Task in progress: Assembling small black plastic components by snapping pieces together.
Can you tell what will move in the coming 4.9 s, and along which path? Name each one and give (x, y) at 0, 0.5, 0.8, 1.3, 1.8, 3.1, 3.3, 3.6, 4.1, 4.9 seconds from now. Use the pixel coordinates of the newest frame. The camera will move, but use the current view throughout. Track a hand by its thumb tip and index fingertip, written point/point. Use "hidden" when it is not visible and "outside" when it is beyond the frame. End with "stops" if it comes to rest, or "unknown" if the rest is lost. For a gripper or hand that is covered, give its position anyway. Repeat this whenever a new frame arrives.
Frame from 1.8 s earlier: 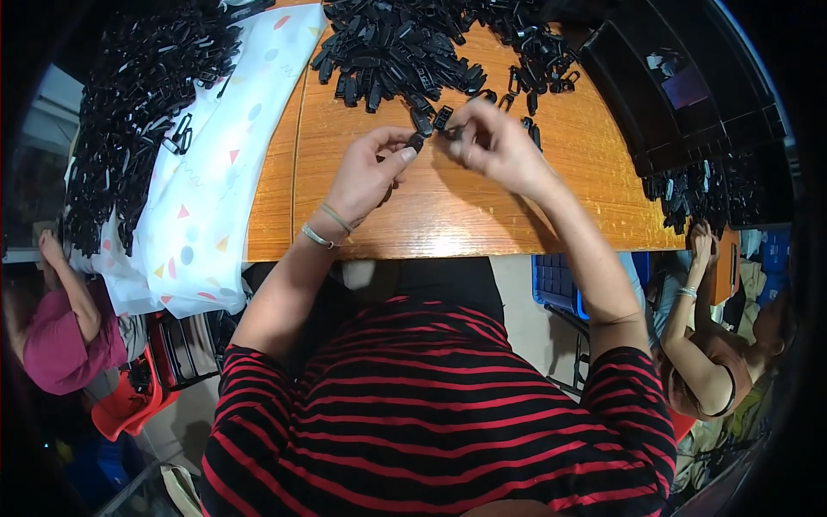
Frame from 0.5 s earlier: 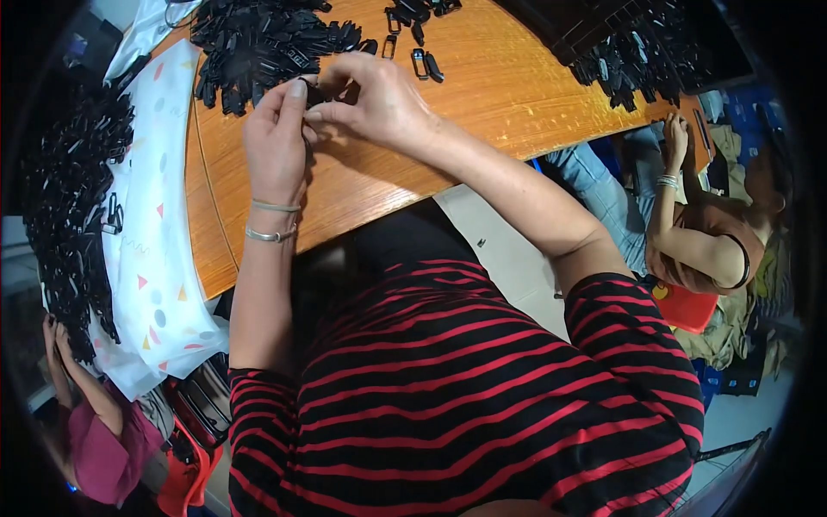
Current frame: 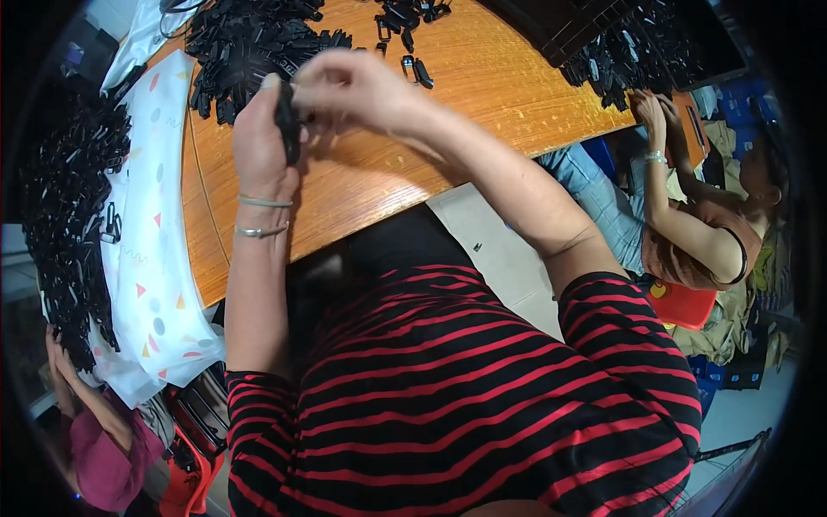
black plastic clip body: (287, 119) (247, 184) (219, 330) hidden hidden hidden hidden hidden hidden hidden
black plastic loop frame: (291, 140) (255, 208) hidden hidden hidden hidden hidden hidden hidden hidden
black plastic clip body: hidden (304, 112) (304, 112) (304, 112) (308, 115) (320, 133) (324, 132) (326, 128) (320, 142) hidden
black plastic loop frame: (423, 74) (423, 74) (423, 74) (423, 74) (370, 100) (376, 129) (362, 126) (332, 123) (326, 146) hidden
left hand: (269, 78)/(296, 88) (218, 142)/(247, 167) (200, 291)/(214, 307) (256, 369)/(248, 368) (294, 136)/(300, 122) (318, 136)/(317, 125) (318, 135)/(322, 123) (320, 135)/(321, 120) (321, 148)/(321, 130) (405, 171)/(420, 165)
right hand: (313, 81)/(315, 75) (531, 2)/outside (528, 15)/(496, 1) (436, 41)/(441, 37) (369, 104)/(367, 82) (383, 149)/(388, 135) (377, 141)/(375, 123) (348, 135)/(346, 114) (339, 159)/(336, 132) (236, 126)/(235, 110)

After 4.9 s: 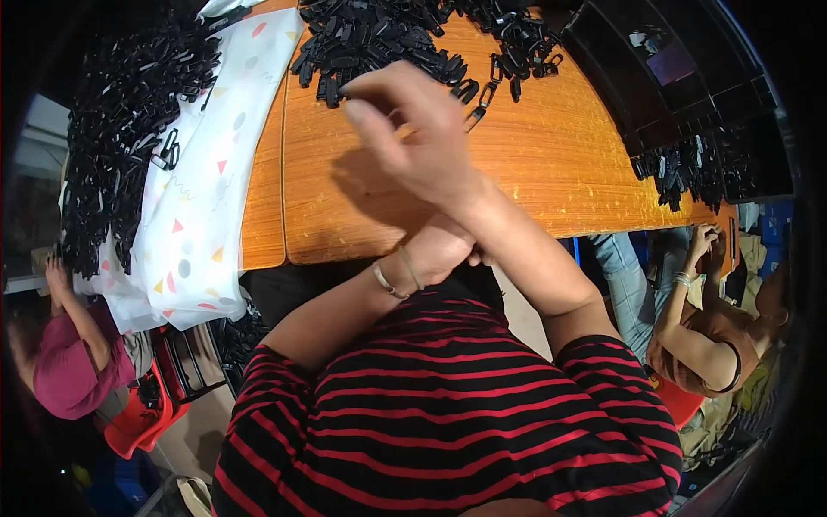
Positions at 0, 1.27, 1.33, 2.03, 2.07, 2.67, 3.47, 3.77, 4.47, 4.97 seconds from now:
black plastic clip body: hidden (381, 121) (383, 120) (391, 138) (394, 139) (398, 136) (396, 170) (367, 193) hidden hidden
black plastic loop frame: hidden (444, 130) (444, 129) (420, 133) (416, 135) (418, 136) (399, 175) (369, 197) hidden hidden
black plastic clip body: (432, 114) (432, 114) (432, 114) (432, 114) (432, 114) (432, 114) (432, 114) (432, 114) (432, 114) (450, 119)
black plastic loop frame: (474, 118) (474, 118) (474, 118) (474, 118) (474, 118) (474, 118) (474, 118) (474, 118) (473, 126) (482, 142)
left hand: (483, 210)/(497, 209) (374, 128)/(382, 115) (375, 125)/(383, 110) (408, 145)/(398, 122) (411, 146)/(401, 122) (402, 141)/(403, 128) (388, 152)/(406, 156) (355, 168)/(374, 187) (345, 164)/(338, 156) (439, 125)/(431, 114)
right hand: (357, 113)/(361, 97) (461, 138)/(459, 130) (459, 136)/(456, 128) (425, 137)/(429, 123) (423, 139)/(427, 124) (419, 148)/(424, 126) (393, 181)/(411, 141) (350, 210)/(363, 170) (485, 133)/(471, 116) (478, 149)/(483, 140)

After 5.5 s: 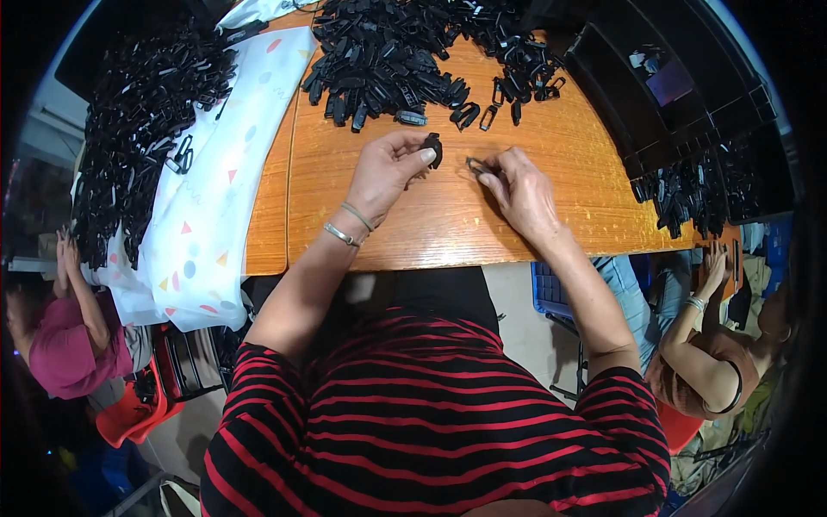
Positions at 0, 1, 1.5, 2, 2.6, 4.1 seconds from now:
black plastic clip body: (432, 150) (429, 189) (407, 169) hidden hidden hidden
black plastic loop frame: (479, 168) (432, 191) (408, 175) hidden hidden hidden
black plastic clip body: (410, 118) (410, 118) (410, 118) (419, 122) (418, 118) (410, 160)
black plastic loop frame: (467, 115) (467, 115) (467, 115) (465, 129) (463, 146) (421, 162)
black plastic loop frame: (488, 118) (488, 118) (488, 118) (473, 132) (455, 150) (457, 143)
left hand: (431, 151)/(432, 143) (427, 168)/(441, 173) (410, 141)/(421, 154) (411, 131)/(412, 120) (411, 123)/(410, 110) (411, 162)/(413, 148)
right hand: (483, 180)/(492, 167) (415, 206)/(432, 169) (428, 179)/(432, 154) (468, 134)/(474, 127) (476, 151)/(477, 141) (427, 175)/(426, 153)

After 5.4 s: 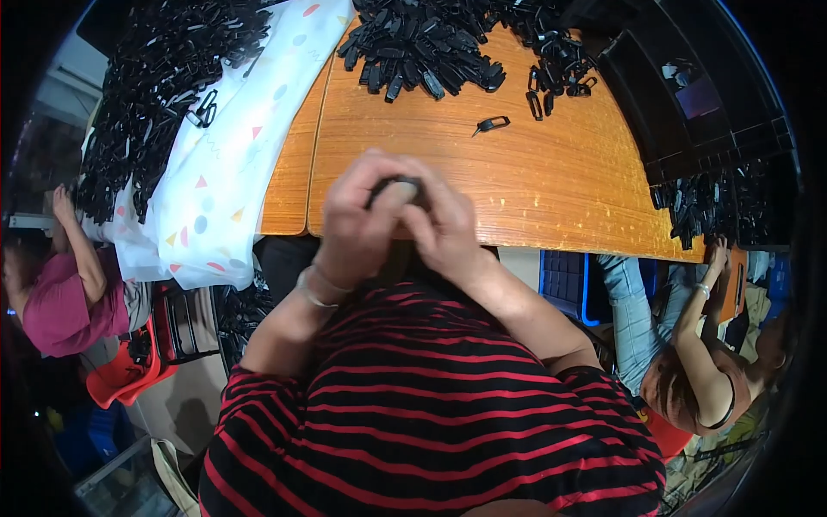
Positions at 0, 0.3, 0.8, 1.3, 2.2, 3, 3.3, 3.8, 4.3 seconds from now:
black plastic loop frame: (492, 124) (492, 124) (500, 131) (496, 133) (453, 136) (422, 154) hidden hidden hidden
black plastic clip body: (433, 85) (433, 85) (434, 80) (435, 96) (444, 127) (426, 146) hidden hidden hidden
black plastic clip body: hidden hidden hidden hidden (414, 101) (414, 101) (415, 97) (427, 108) (430, 126)
black plastic loop frame: (534, 106) (534, 106) (534, 106) (534, 106) (534, 106) (534, 106) (535, 101) (495, 117) (453, 120)
left hand: (399, 186)/(404, 179) (255, 275)/(259, 274) (420, 108)/(424, 100) (425, 106)/(427, 93) (441, 144)/(444, 121) (430, 128)/(435, 141) (418, 97)/(404, 92) (427, 113)/(417, 102) (449, 133)/(435, 119)
right hand: (399, 202)/(400, 160) (402, 201)/(396, 174) (485, 134)/(498, 130) (492, 143)/(503, 134) (450, 150)/(458, 138) (457, 153)/(467, 140) (530, 110)/(540, 97) (504, 130)/(497, 117) (455, 131)/(462, 115)

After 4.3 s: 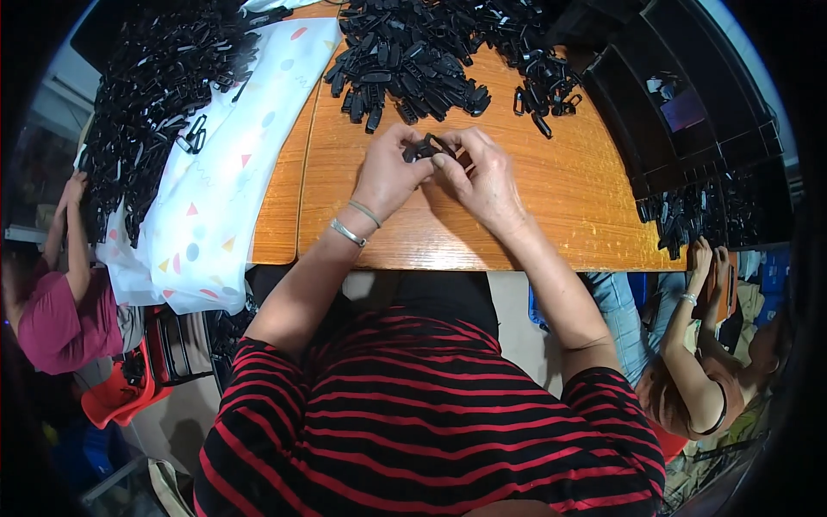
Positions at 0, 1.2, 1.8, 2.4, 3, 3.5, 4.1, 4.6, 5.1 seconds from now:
black plastic clip body: (417, 151) (411, 174) hidden hidden hidden hidden hidden hidden hidden
black plastic loop frame: (441, 146) (418, 179) hidden hidden hidden hidden hidden hidden hidden
black plastic clip body: hidden hidden hidden hidden (389, 154) (396, 167) (389, 167) (394, 165) (388, 194)
black plastic loop frame: hidden hidden hidden (497, 123) (435, 155) (463, 193) (405, 170) (407, 170) (397, 199)
left hand: (437, 158)/(423, 143) (412, 175)/(424, 161) (253, 302)/(251, 304) (365, 110)/(360, 85) (390, 166)/(397, 145) (391, 177)/(390, 160) (391, 175)/(395, 154) (393, 178)/(398, 159) (385, 197)/(393, 180)
right hand: (443, 156)/(449, 140) (421, 191)/(432, 158) (481, 160)/(486, 148) (492, 132)/(508, 132) (442, 174)/(446, 155) (467, 199)/(469, 183) (410, 179)/(411, 156) (413, 181)/(408, 156) (396, 208)/(404, 179)

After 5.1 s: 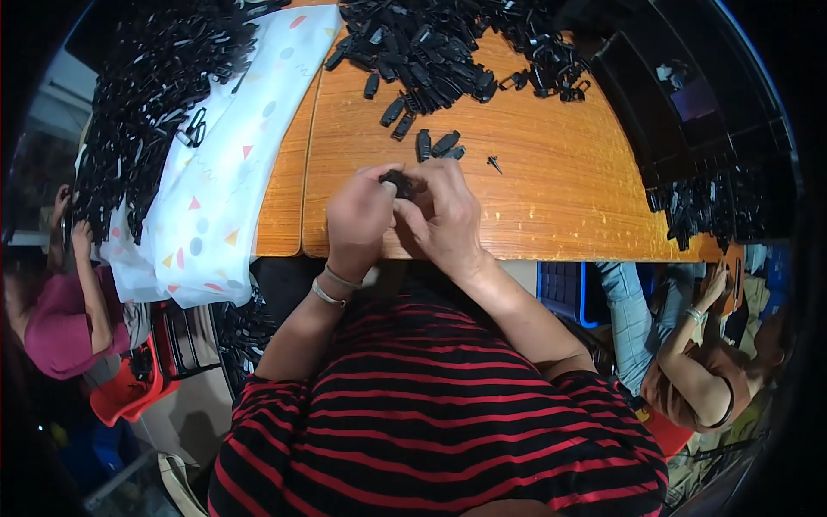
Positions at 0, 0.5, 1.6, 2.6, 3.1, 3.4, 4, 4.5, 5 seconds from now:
black plastic clip body: (394, 182) (411, 187) hidden hidden hidden hidden hidden hidden hidden
black plastic clip body: (424, 145) (424, 145) (421, 143) (399, 175) hidden hidden hidden hidden hidden
black plastic loop frame: (513, 81) (513, 81) (450, 138) (411, 184) hidden hidden hidden hidden hidden
black plastic clip body: (446, 142) (446, 142) (446, 142) (446, 142) (446, 142) (446, 142) (477, 155) (469, 136) (437, 145)
black plastic loop frame: hidden hidden hidden hidden hidden hidden (497, 90) (485, 133) (460, 143)
left hand: (391, 185)/(399, 168) (418, 153)/(427, 169) (426, 150)/(424, 139) (411, 181)/(418, 161) (290, 248)/(299, 264) (280, 263)/(279, 256) (465, 172)/(468, 166) (467, 155)/(470, 148) (438, 149)/(436, 127)
right hand: (402, 196)/(410, 167) (431, 183)/(436, 172) (460, 151)/(461, 133) (418, 192)/(423, 167) (339, 256)/(335, 225) (495, 113)/(501, 107) (488, 96)/(504, 97) (476, 149)/(482, 130) (461, 161)/(463, 142)

